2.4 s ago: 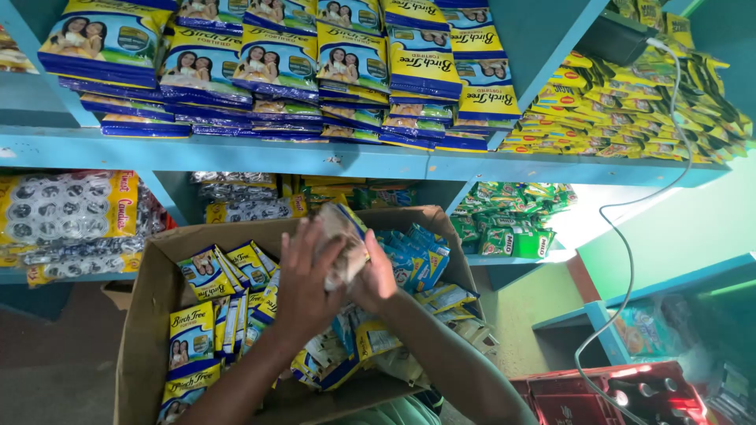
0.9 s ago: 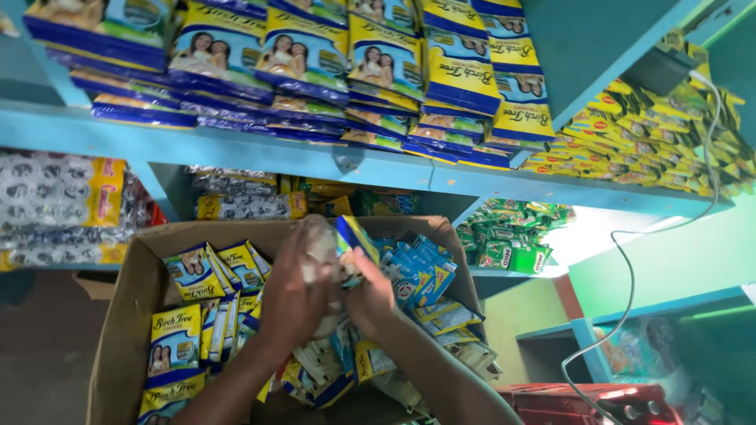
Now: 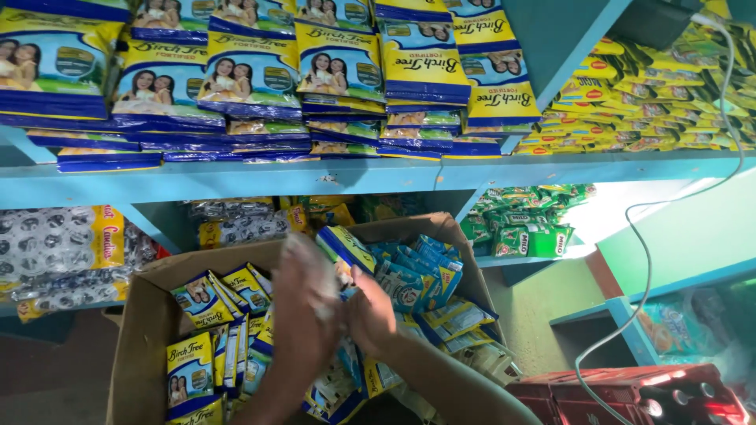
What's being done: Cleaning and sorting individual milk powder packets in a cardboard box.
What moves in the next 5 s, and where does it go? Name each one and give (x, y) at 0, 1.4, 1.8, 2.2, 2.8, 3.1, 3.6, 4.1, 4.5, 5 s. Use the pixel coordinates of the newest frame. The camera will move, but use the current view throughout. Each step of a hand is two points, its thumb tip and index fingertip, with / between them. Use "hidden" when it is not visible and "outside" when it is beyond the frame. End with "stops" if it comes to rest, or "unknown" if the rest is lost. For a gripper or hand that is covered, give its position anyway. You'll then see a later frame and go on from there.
beige striped cloth: (313, 269) (300, 302) (295, 302) (270, 281) (328, 284) (311, 276) (316, 286) (286, 292) (289, 292) (300, 293)
strip of yellow-blue Birch Tree packets: (345, 254) (343, 270) (344, 263) (340, 268) (353, 250) (356, 251) (345, 257) (348, 265) (349, 254) (357, 245)
left hand: (331, 290)/(306, 247) (315, 293)/(307, 280) (307, 292)/(301, 279) (285, 279)/(263, 269) (336, 314)/(346, 282) (331, 306)/(320, 271) (348, 314)/(341, 278) (299, 292)/(281, 262) (298, 288)/(279, 267) (326, 314)/(323, 283)
right hand: (358, 267)/(322, 276) (370, 278)/(342, 289) (373, 252)/(339, 255) (404, 232)/(340, 232) (394, 253)/(340, 278) (403, 249)/(354, 241) (372, 274)/(321, 281) (404, 266)/(357, 241) (348, 260)/(318, 267) (369, 253)/(332, 259)

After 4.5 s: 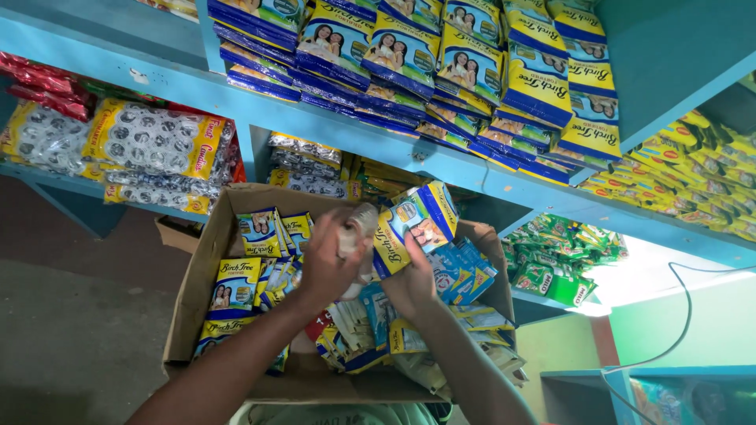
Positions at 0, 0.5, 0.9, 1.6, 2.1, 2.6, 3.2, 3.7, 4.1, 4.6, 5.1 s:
beige striped cloth: (357, 242) (369, 244) (386, 267) (321, 228) (265, 187) (272, 191) (374, 248) (406, 265) (364, 231) (409, 260) (419, 274)
strip of yellow-blue Birch Tree packets: (413, 228) (421, 223) (413, 221) (396, 242) (352, 198) (369, 237) (420, 222) (421, 228) (400, 247) (409, 219) (396, 224)
left hand: (366, 241)/(355, 219) (387, 269)/(390, 243) (392, 292)/(403, 266) (331, 218)/(329, 221) (258, 168)/(261, 170) (271, 168)/(269, 172) (384, 283)/(391, 268) (420, 303)/(436, 272) (369, 245)/(371, 214) (414, 287)/(439, 257) (414, 293)/(440, 260)
right hand: (412, 232)/(382, 231) (433, 231)/(392, 230) (433, 238)/(384, 227) (442, 218)/(395, 217) (329, 256)/(319, 237) (410, 179)/(383, 161) (429, 215)/(410, 201) (427, 202)/(401, 189) (407, 231)/(396, 250) (424, 210)/(407, 193) (425, 214)/(404, 193)

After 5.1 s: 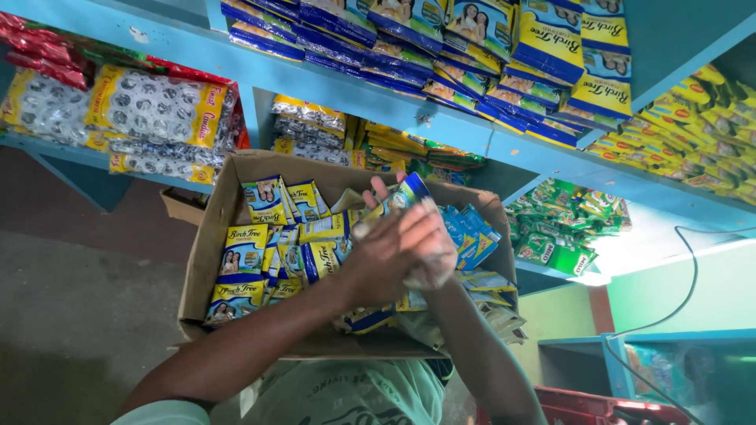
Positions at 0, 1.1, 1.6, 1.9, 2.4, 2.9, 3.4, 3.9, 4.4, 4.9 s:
beige striped cloth: (428, 246) (354, 183) (390, 219) (389, 219) (393, 221) (407, 217) (398, 212) (367, 225) (381, 217) (357, 217)
strip of yellow-blue Birch Tree packets: (405, 195) (452, 208) (440, 202) (443, 205) (443, 204) (439, 205) (435, 207) (415, 214) (427, 214) (414, 224)
left hand: (422, 265)/(449, 232) (323, 155)/(352, 167) (404, 239)/(368, 196) (396, 230)/(402, 204) (396, 233)/(403, 213) (409, 243)/(427, 227) (396, 249)/(415, 222) (375, 204)/(372, 206) (385, 198)/(382, 198) (364, 170)/(360, 202)
right hand: (435, 185)/(414, 162) (502, 186)/(462, 151) (455, 190)/(427, 170) (460, 189)/(429, 161) (468, 191)/(429, 164) (422, 190)/(402, 196) (414, 203)/(404, 199) (400, 226)/(408, 196) (444, 197)/(420, 167) (439, 210)/(409, 175)

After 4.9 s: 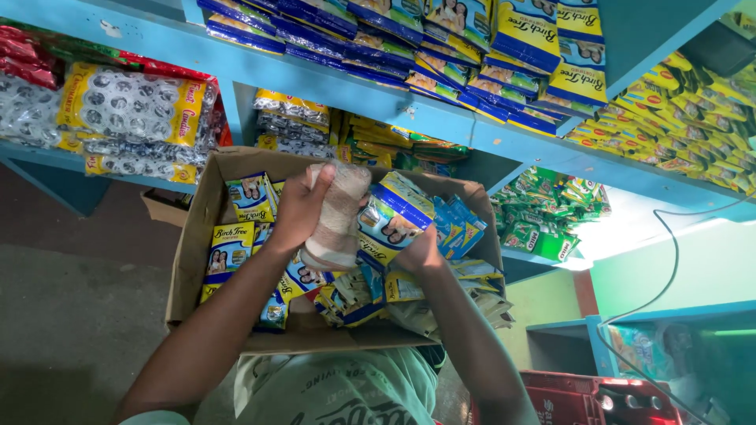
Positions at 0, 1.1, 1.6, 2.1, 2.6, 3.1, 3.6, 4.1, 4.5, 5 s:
beige striped cloth: (337, 215) (339, 204) (354, 201) (359, 207) (368, 210) (373, 218) (309, 189) (333, 222) (352, 262) (340, 237)
strip of yellow-blue Birch Tree packets: (393, 218) (399, 206) (400, 210) (399, 210) (397, 207) (398, 206) (406, 215) (425, 221) (432, 217) (420, 194)
left hand: (340, 167)/(339, 199) (337, 168)/(343, 182) (359, 193)/(343, 180) (372, 204)/(353, 184) (379, 210)/(361, 189) (379, 219)/(368, 202) (307, 155)/(304, 156) (341, 194)/(360, 197) (380, 244)/(364, 253) (366, 213)/(366, 217)
right hand: (417, 203)/(386, 170) (413, 179)/(388, 161) (420, 189)/(386, 175) (413, 189)/(376, 174) (393, 198)/(360, 177) (406, 198)/(374, 169) (436, 182)/(401, 156) (452, 192)/(423, 175) (443, 223)/(439, 182) (420, 197)/(410, 167)

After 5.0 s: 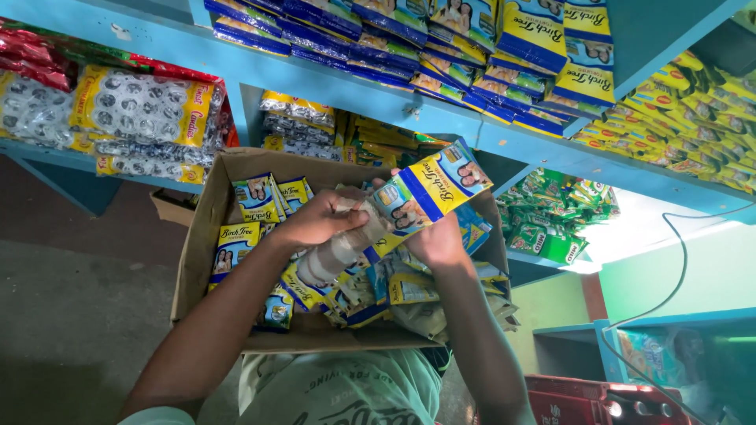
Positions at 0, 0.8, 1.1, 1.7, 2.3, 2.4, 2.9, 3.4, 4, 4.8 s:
beige striped cloth: (343, 242) (366, 218) (397, 240) (381, 231) (346, 197) (325, 193) (349, 202) (325, 194) (410, 272) (369, 217)
strip of yellow-blue Birch Tree packets: (423, 201) (424, 204) (427, 192) (423, 196) (414, 214) (413, 220) (414, 234) (410, 242) (424, 222) (414, 236)
left hand: (369, 218)/(369, 222) (374, 204)/(363, 188) (414, 244)/(409, 227) (394, 227)/(399, 218) (350, 187)/(343, 174) (330, 173)/(322, 162) (355, 191)/(348, 174) (332, 167)/(329, 162) (409, 273)/(408, 262) (375, 221)/(367, 200)
right hand: (422, 204)/(412, 174) (422, 207)/(389, 189) (420, 205)/(387, 188) (419, 200)/(384, 184) (423, 195)/(387, 182) (458, 185)/(420, 167) (456, 194)/(411, 169) (411, 203)/(381, 186) (393, 199)/(357, 196) (354, 233)/(353, 201)

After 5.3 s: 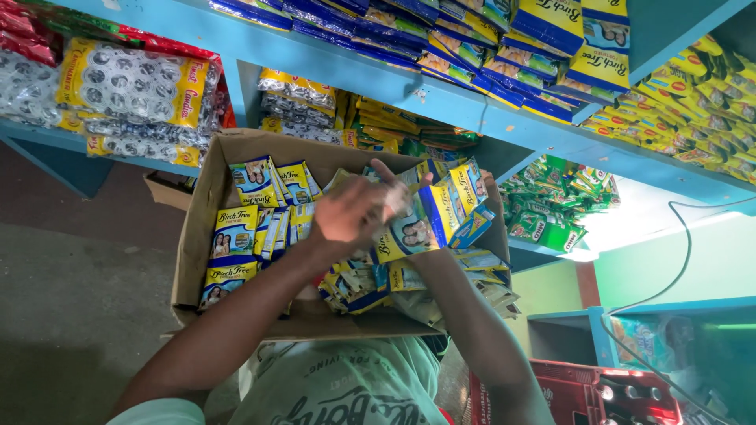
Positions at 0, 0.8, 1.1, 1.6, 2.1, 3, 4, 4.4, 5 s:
beige striped cloth: (380, 210) (385, 224) (343, 177) (351, 179) (383, 228) (346, 211) (334, 211) (344, 214) (331, 194)
strip of yellow-blue Birch Tree packets: (423, 220) (448, 218) (447, 226) (451, 224) (452, 225) (388, 184) (387, 182) (391, 182) (426, 176)
left hand: (387, 207)/(386, 191) (393, 226)/(396, 206) (358, 177)/(345, 159) (356, 179)/(345, 168) (392, 236)/(390, 217) (352, 182)/(353, 171) (343, 169)/(348, 166) (350, 175)/(355, 173) (324, 159)/(331, 149)
right hand: (428, 187)/(385, 164) (496, 173)/(453, 135) (495, 174)/(453, 137) (499, 174)/(457, 136) (498, 176)/(458, 138) (389, 206)/(375, 204) (397, 203)/(391, 175) (398, 206)/(393, 172) (433, 198)/(445, 167)

